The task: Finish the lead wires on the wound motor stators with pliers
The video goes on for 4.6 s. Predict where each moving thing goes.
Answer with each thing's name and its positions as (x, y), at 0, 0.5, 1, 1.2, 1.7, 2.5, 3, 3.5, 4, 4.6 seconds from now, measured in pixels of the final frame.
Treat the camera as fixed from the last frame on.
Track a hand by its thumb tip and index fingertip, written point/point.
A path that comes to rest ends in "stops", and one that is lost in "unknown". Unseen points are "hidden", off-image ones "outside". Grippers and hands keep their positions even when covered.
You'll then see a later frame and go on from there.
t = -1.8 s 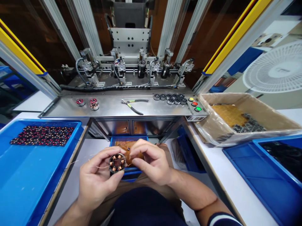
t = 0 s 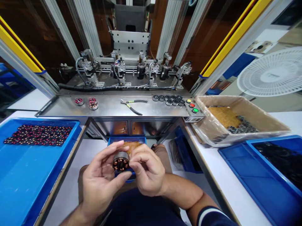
copper-wound motor stator: (121, 162) (124, 158) (126, 161) (126, 161) (127, 158) (122, 159) (122, 154) (126, 158) (119, 152) (124, 157)
left hand: (128, 171)/(117, 149) (113, 170)/(121, 159) (124, 167)/(128, 161) (122, 174)/(118, 163) (124, 165)/(129, 160) (111, 161)/(111, 151) (119, 162)/(117, 149) (124, 162)/(133, 153) (122, 161)/(113, 153) (125, 166)/(116, 153)
right hand: (133, 164)/(130, 166) (134, 155)/(134, 160) (135, 165)/(134, 165) (136, 157)/(135, 160) (135, 164)/(134, 163) (133, 153)/(133, 156) (133, 153)/(133, 156) (135, 153)/(135, 158) (126, 158)/(130, 167) (132, 160)/(126, 161)

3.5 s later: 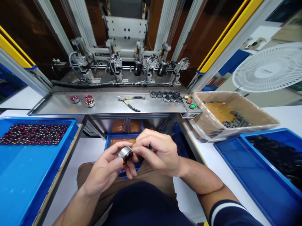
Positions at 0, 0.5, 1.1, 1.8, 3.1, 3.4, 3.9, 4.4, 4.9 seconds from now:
copper-wound motor stator: (126, 154) (118, 148) (123, 153) (124, 153) (122, 161) (103, 158) (93, 155) (101, 148) (106, 154)
green and black pliers: (129, 102) (129, 102) (129, 102) (129, 102) (129, 102) (129, 102) (130, 103) (133, 171) (129, 170)
left hand: (123, 158)/(132, 150) (121, 158)/(112, 150) (124, 162)/(115, 150) (126, 161)/(123, 144) (120, 168)/(123, 156) (106, 164)/(102, 151) (88, 157)/(86, 149) (102, 153)/(99, 141) (108, 158)/(104, 145)
right hand: (134, 149)/(134, 154) (125, 154)/(129, 163) (131, 156)/(126, 157) (132, 157)/(136, 158) (128, 166)/(129, 165) (127, 123)/(129, 117) (132, 106)/(131, 101) (138, 192)/(128, 165) (132, 186)/(121, 160)

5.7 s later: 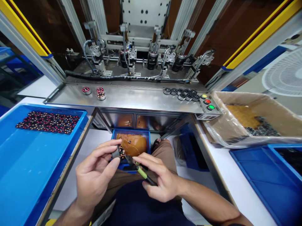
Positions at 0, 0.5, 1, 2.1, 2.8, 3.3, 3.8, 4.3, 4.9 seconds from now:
copper-wound motor stator: (118, 153) (118, 155) (120, 158) (119, 155) (120, 155) (108, 155) (103, 158) (101, 160) (35, 161)
green and black pliers: (141, 171) (140, 169) (140, 168) (145, 176) (149, 160) (156, 158) (156, 160) (153, 145) (134, 96)
left hand: (116, 157)/(115, 150) (118, 161)/(116, 153) (119, 164)/(119, 156) (114, 164)/(113, 155) (117, 160)/(115, 152) (110, 163)/(101, 150) (109, 166)/(96, 148) (107, 167)/(96, 150) (47, 159)/(43, 153)
right hand: (146, 184)/(132, 160) (145, 179)/(133, 157) (145, 179)/(133, 156) (155, 201)/(138, 166) (153, 178)/(142, 151) (158, 174)/(151, 150) (159, 175)/(150, 154) (154, 153)/(147, 134) (135, 101)/(136, 96)

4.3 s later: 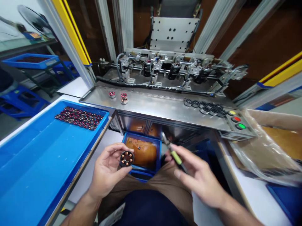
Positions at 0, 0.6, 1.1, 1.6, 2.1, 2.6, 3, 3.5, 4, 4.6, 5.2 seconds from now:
copper-wound motor stator: (126, 159) (66, 148) (78, 137) (92, 135) (88, 132) hidden hidden hidden hidden hidden hidden
green and black pliers: (174, 156) (154, 103) (154, 102) (154, 102) (154, 101) (159, 101) stops
red-wound motor stator: (112, 95) (112, 95) (112, 95) (112, 95) (112, 95) (111, 95) (144, 154) (149, 162) (144, 156) (149, 162) (148, 161)
left hand: (128, 167)/(122, 149) (74, 148)/(72, 143) (81, 139)/(81, 134) (92, 139)/(93, 133) (99, 99)/(97, 92) (119, 99)/(111, 86) (142, 164)/(138, 143) (149, 170)/(145, 149) (148, 163)/(142, 138) (152, 169)/(147, 143) (148, 168)/(146, 148)
right hand: (175, 164)/(169, 143) (155, 108)/(156, 103) unknown

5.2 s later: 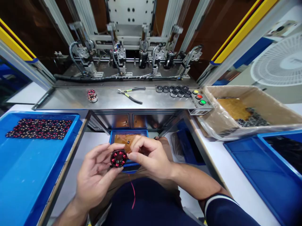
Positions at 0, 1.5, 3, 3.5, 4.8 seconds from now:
red-wound motor stator: (119, 158) (116, 162) (113, 163) (119, 169) (119, 156)
left hand: (119, 165)/(109, 147) (122, 164)/(115, 151) (119, 165)/(112, 151) (121, 177)/(124, 157) (105, 167)/(118, 153)
right hand: (127, 159)/(135, 159) (128, 158)/(131, 154) (125, 172)/(123, 170) (121, 189)/(123, 181) (132, 158)/(129, 160)

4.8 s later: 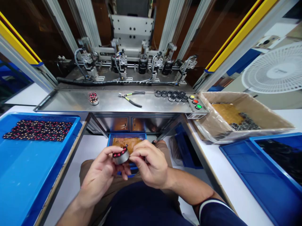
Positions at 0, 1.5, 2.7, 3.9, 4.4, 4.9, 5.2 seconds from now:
red-wound motor stator: (121, 156) (126, 160) (131, 160) (129, 161) (128, 166) (126, 154) (122, 149)
left hand: (108, 165)/(120, 153) (127, 170)/(115, 153) (127, 164)/(129, 155) (125, 151)/(139, 166) (124, 148)/(144, 173) (128, 164)/(121, 148) (125, 158)/(117, 150)
right hand: (134, 157)/(131, 160) (132, 153)/(133, 159) (137, 169)/(138, 160) (137, 157)/(135, 159) (138, 159)/(136, 161) (139, 147)/(139, 152) (130, 154)/(133, 162)

